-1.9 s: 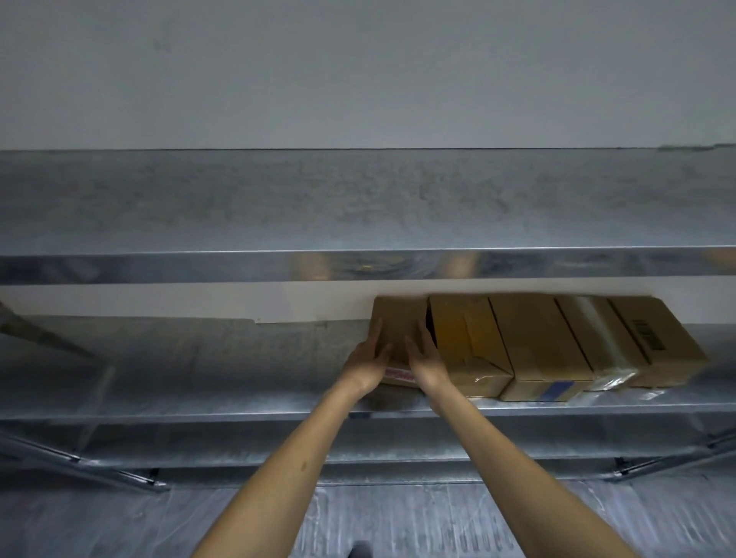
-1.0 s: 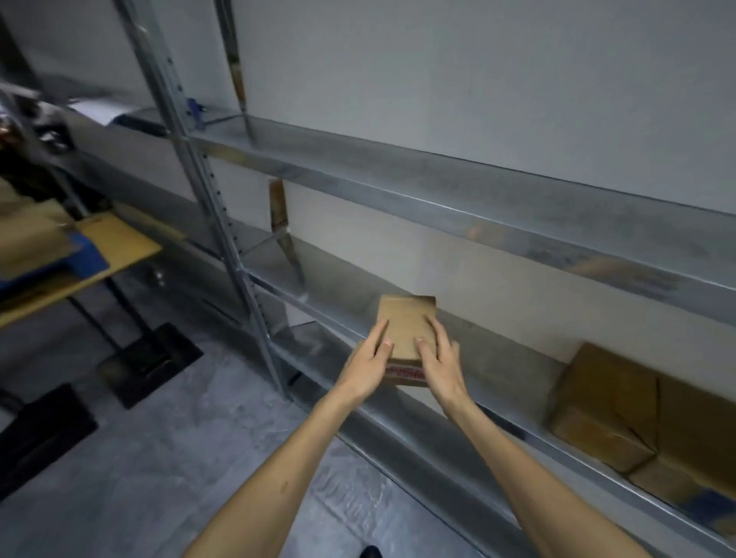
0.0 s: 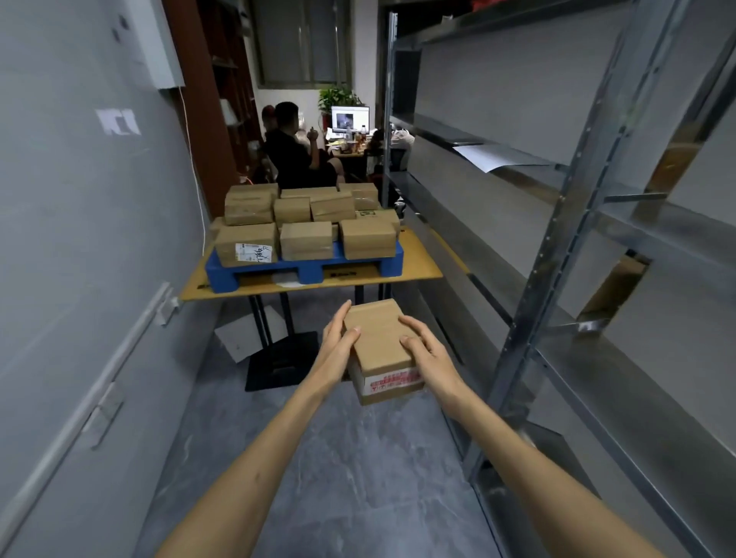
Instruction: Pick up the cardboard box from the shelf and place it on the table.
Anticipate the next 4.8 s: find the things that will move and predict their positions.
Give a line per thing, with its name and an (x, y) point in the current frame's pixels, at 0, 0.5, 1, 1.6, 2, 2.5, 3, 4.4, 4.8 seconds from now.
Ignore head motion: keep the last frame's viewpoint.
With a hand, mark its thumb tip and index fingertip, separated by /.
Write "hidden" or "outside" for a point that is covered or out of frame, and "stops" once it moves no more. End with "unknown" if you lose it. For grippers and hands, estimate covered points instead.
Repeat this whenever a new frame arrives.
small cardboard box with red and white label: (382, 349) (362, 278) (376, 227) (374, 199) (373, 182) (376, 182) (377, 186) (376, 187) hidden
left hand: (353, 320)/(347, 297) (341, 271)/(343, 265) (363, 231)/(357, 225) (367, 210)/(359, 207) (366, 197)/(360, 192) (369, 194)/(361, 191) (369, 197)/(364, 195) (486, 243)/(495, 228) (557, 350)/(582, 327)
right hand: (402, 332)/(397, 314) (377, 271)/(376, 259) (385, 231)/(392, 221) (387, 207)/(388, 201) (386, 194)/(387, 188) (385, 193)/(385, 187) (384, 196)/(385, 192) (498, 257)/(523, 251) (589, 400)/(647, 404)

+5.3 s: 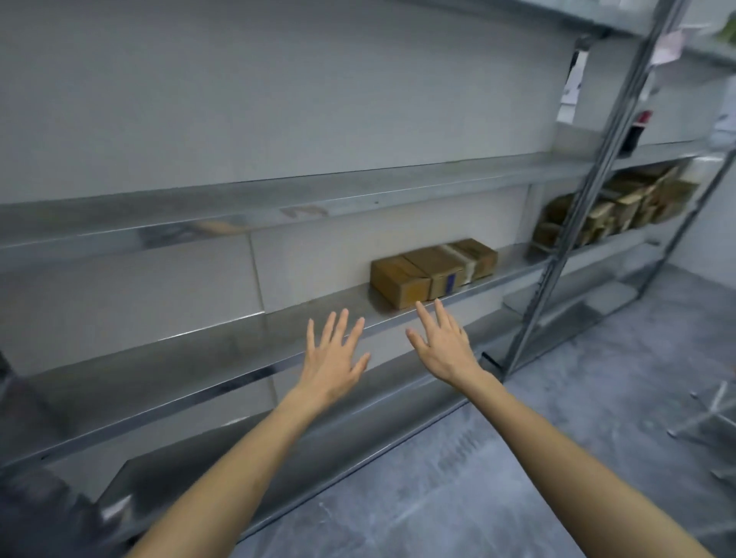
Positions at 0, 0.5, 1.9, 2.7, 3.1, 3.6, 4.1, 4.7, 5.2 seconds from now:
cardboard box with yellow tape: (399, 281) (399, 281) (401, 277) (400, 286) (401, 284) (392, 276) (299, 320) outside hidden
left hand: (367, 349)/(357, 314) (401, 285)/(387, 267) (406, 275)/(388, 270) (405, 284)/(387, 279) (404, 284)/(383, 278) (392, 280)/(371, 267) (285, 335)/(250, 319) outside unknown
right hand: (410, 328)/(420, 301) (428, 282)/(434, 266) (412, 256)/(407, 255) (413, 281)/(408, 273) (413, 272)/(407, 265) (409, 265)/(401, 252) (310, 309)/(294, 287) outside unknown

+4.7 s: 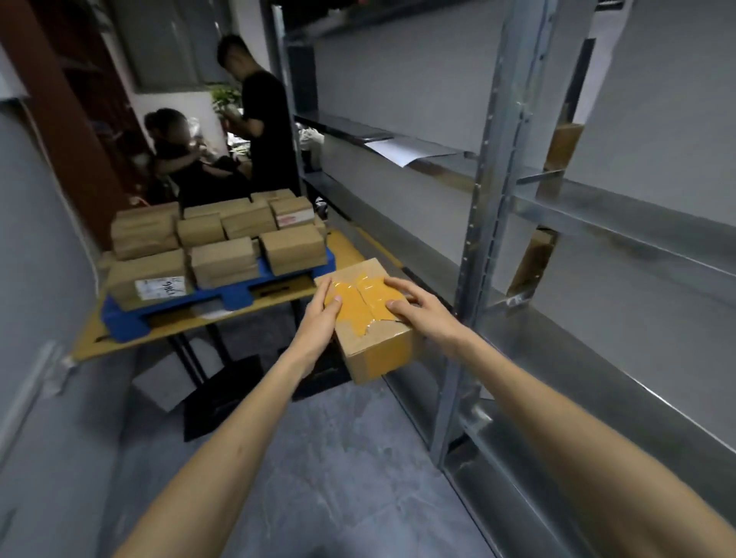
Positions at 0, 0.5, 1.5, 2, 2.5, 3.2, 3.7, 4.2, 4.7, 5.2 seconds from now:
cardboard box with yellow tape: (368, 319) (230, 316) (154, 261) stops
left hand: (329, 289)/(319, 270) (170, 289)/(175, 276) (114, 249)/(104, 245) (109, 247)/(102, 240) (113, 245)/(101, 240) (126, 225)/(121, 217) (232, 229)/(233, 219) (398, 300)/(409, 274) (688, 479)/(717, 437) outside
right hand: (379, 298)/(375, 278) (232, 282)/(223, 268) (164, 236)/(173, 228) (152, 234)/(159, 228) (151, 234)/(156, 230) (160, 218)/(174, 214) (251, 234)/(272, 223) (440, 323)/(478, 311) outside outside

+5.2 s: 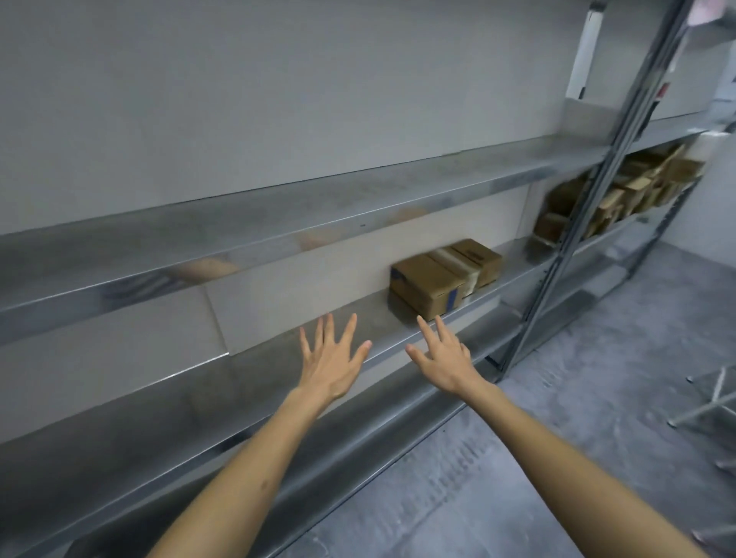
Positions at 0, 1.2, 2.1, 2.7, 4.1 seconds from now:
cardboard box with blue tape: (425, 285) (430, 282) (438, 306) (403, 373) hidden
left hand: (368, 338)/(353, 310) (427, 274)/(409, 269) (428, 302)/(404, 297) (374, 387)/(327, 393) unknown
right hand: (410, 341)/(421, 315) (440, 265)/(438, 265) (444, 292)/(433, 282) (390, 342)/(357, 324) unknown

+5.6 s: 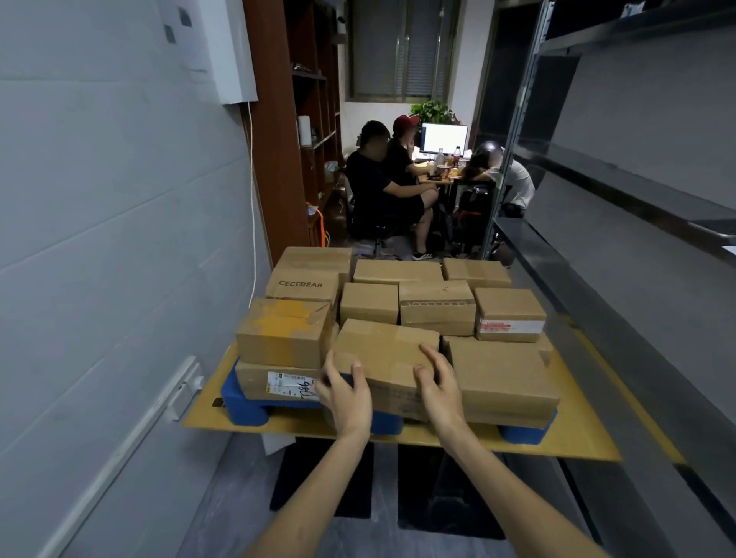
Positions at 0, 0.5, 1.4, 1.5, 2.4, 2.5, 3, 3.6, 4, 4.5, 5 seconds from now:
cardboard box with blue tape: (385, 364) (382, 339) (379, 336) (380, 337) (386, 354) stops
left hand: (356, 359)/(335, 349) (367, 342)/(340, 335) (365, 340)/(336, 326) (368, 340)/(341, 320) outside outside unknown
right hand: (419, 361)/(419, 340) (409, 337)/(411, 319) (406, 329)/(412, 313) (407, 327)/(415, 310) outside unknown

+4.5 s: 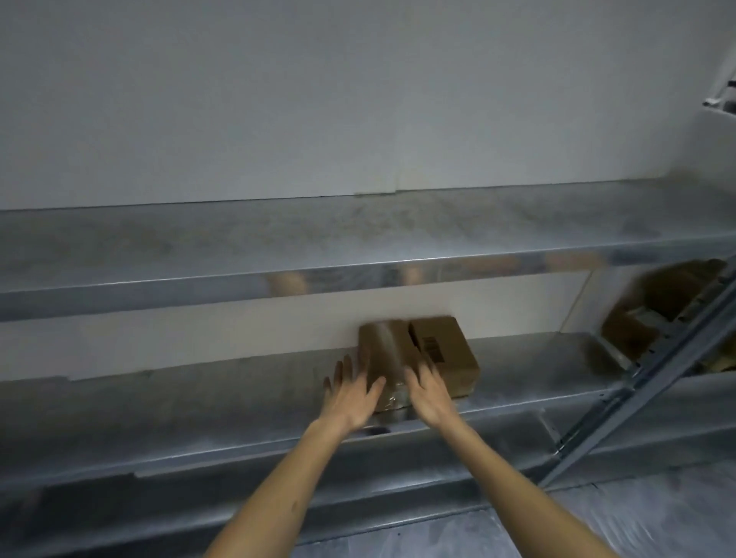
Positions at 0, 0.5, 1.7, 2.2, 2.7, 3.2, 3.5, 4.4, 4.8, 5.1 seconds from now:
cardboard box with clear tape: (388, 362) (384, 366) outside outside hidden hidden hidden hidden hidden hidden
left hand: (381, 376)/(363, 349) (387, 367)/(373, 351) outside unknown
right hand: (406, 368)/(413, 358) (398, 357)/(400, 337) outside unknown

